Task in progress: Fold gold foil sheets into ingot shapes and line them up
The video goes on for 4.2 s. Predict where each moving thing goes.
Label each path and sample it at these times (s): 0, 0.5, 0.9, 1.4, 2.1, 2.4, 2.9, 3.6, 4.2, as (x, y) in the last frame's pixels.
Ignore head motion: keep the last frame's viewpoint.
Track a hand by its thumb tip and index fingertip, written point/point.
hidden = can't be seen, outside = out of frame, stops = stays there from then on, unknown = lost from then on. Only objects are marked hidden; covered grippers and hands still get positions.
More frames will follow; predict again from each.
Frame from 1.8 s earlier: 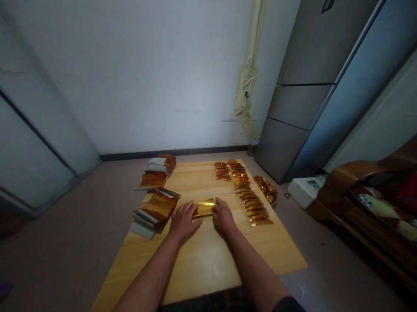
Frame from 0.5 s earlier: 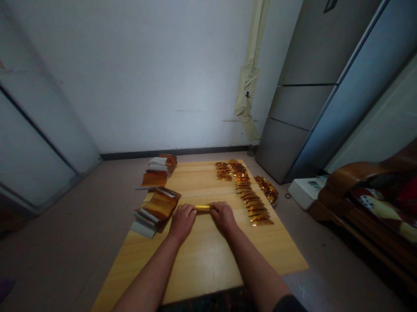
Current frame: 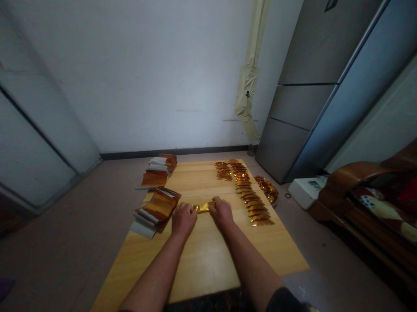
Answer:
right hand: (212, 206)/(212, 200) (212, 205)/(212, 201) (213, 205)/(212, 202) (213, 204)/(213, 204) (211, 206)/(210, 207) (211, 207)/(209, 208) (210, 207)/(209, 205) (208, 212)/(209, 206) (219, 211)/(215, 208)

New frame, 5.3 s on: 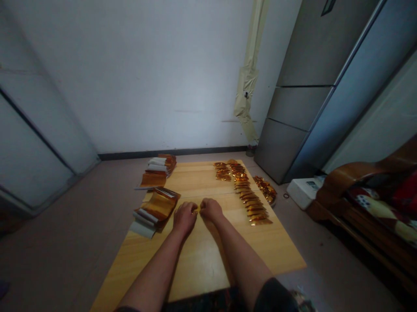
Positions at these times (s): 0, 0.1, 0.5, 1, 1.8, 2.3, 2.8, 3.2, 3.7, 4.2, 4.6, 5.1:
right hand: (203, 212)/(201, 209) (205, 212)/(201, 209) (211, 211)/(208, 205) (211, 210)/(207, 205) (210, 208)/(206, 206) (211, 212)/(210, 215) (212, 216)/(212, 215) (212, 213)/(213, 217) (216, 207)/(215, 211) (215, 205)/(216, 210) (214, 206)/(215, 206) (214, 206)/(215, 205)

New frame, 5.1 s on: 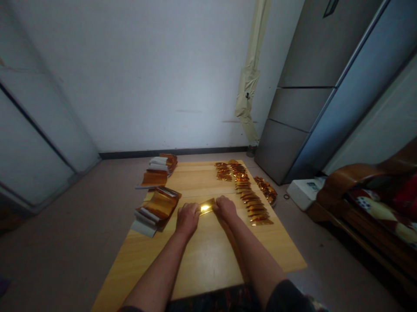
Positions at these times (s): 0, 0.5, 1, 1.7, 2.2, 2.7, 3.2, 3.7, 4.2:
left hand: (198, 211)/(199, 212) (200, 212)/(201, 213) (200, 215)/(201, 217) (199, 219)/(202, 219) (198, 220)/(202, 219) (199, 219)/(202, 218) (196, 222)/(202, 218) stops
right hand: (215, 206)/(216, 205) (215, 207)/(217, 204) (212, 206)/(209, 205) (207, 212)/(209, 205) (219, 208)/(217, 207) (210, 207)/(206, 206) (201, 212)/(205, 204) (221, 205)/(220, 201) (205, 215)/(203, 212)

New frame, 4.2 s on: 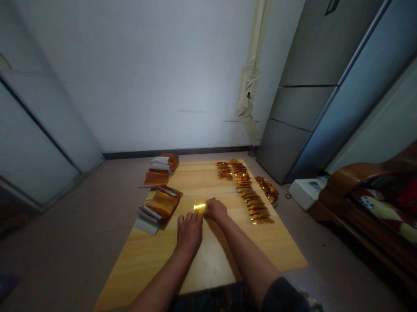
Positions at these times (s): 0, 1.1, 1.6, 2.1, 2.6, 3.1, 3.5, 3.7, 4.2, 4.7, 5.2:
gold foil sheet with white backing: (202, 208) (207, 209) (208, 209) (207, 211) (206, 211) (207, 215) stops
left hand: (198, 220)/(202, 218) (200, 212)/(203, 204) (202, 214)/(205, 213) (201, 221)/(205, 220) (198, 220)/(200, 223) (195, 221)/(203, 213) (198, 226)/(205, 220) (203, 227)/(205, 220) (203, 221)/(205, 220) (203, 221)/(204, 220) (203, 221)/(207, 217)
right hand: (206, 214)/(205, 211) (214, 211)/(213, 210) (215, 206)/(213, 208) (216, 208)/(213, 209) (210, 216)/(211, 216) (214, 225)/(213, 221) (209, 229)/(214, 225) (214, 215)/(215, 215) (214, 210)/(213, 205) (208, 219)/(209, 216) (207, 218)/(209, 217)

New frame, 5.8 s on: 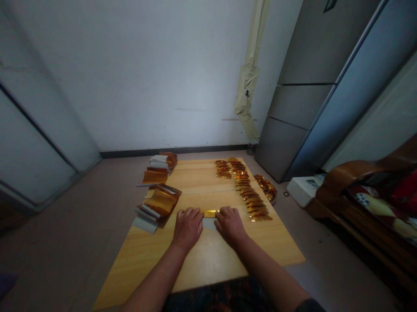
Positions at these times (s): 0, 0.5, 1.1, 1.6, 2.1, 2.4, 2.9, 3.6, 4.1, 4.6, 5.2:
left hand: (200, 220)/(205, 215) (201, 219)/(205, 214) (204, 220)/(208, 217) (207, 224)/(209, 221) (208, 229)/(210, 222) (206, 231)/(209, 224) (204, 224)/(208, 218) (202, 225)/(207, 220) (201, 226)/(207, 220) (202, 226)/(207, 219) (205, 225)/(208, 221)
right hand: (215, 221)/(216, 218) (218, 219)/(214, 212) (214, 227)/(215, 225) (214, 223)/(213, 224) (213, 227)/(212, 222) (214, 223)/(212, 221) (208, 215)/(207, 215) (204, 215)/(201, 211) (203, 215)/(199, 210) (212, 217)/(206, 212) (216, 224)/(213, 225)

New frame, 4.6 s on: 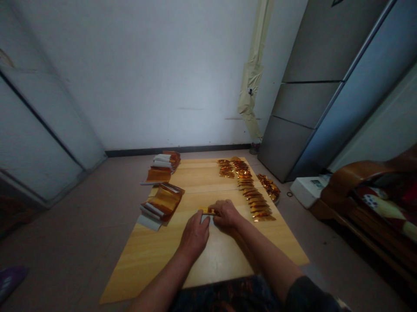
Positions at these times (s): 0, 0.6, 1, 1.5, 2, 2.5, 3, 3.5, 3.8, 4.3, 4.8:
right hand: (214, 216)/(209, 211) (219, 223)/(216, 224) (215, 221)/(214, 222) (218, 220)/(215, 218) (214, 216)/(216, 220) (214, 216)/(215, 217) (214, 216)/(215, 218) (215, 214)/(215, 217) (215, 216)/(215, 217) (219, 216)/(213, 215) (219, 216)/(214, 214)

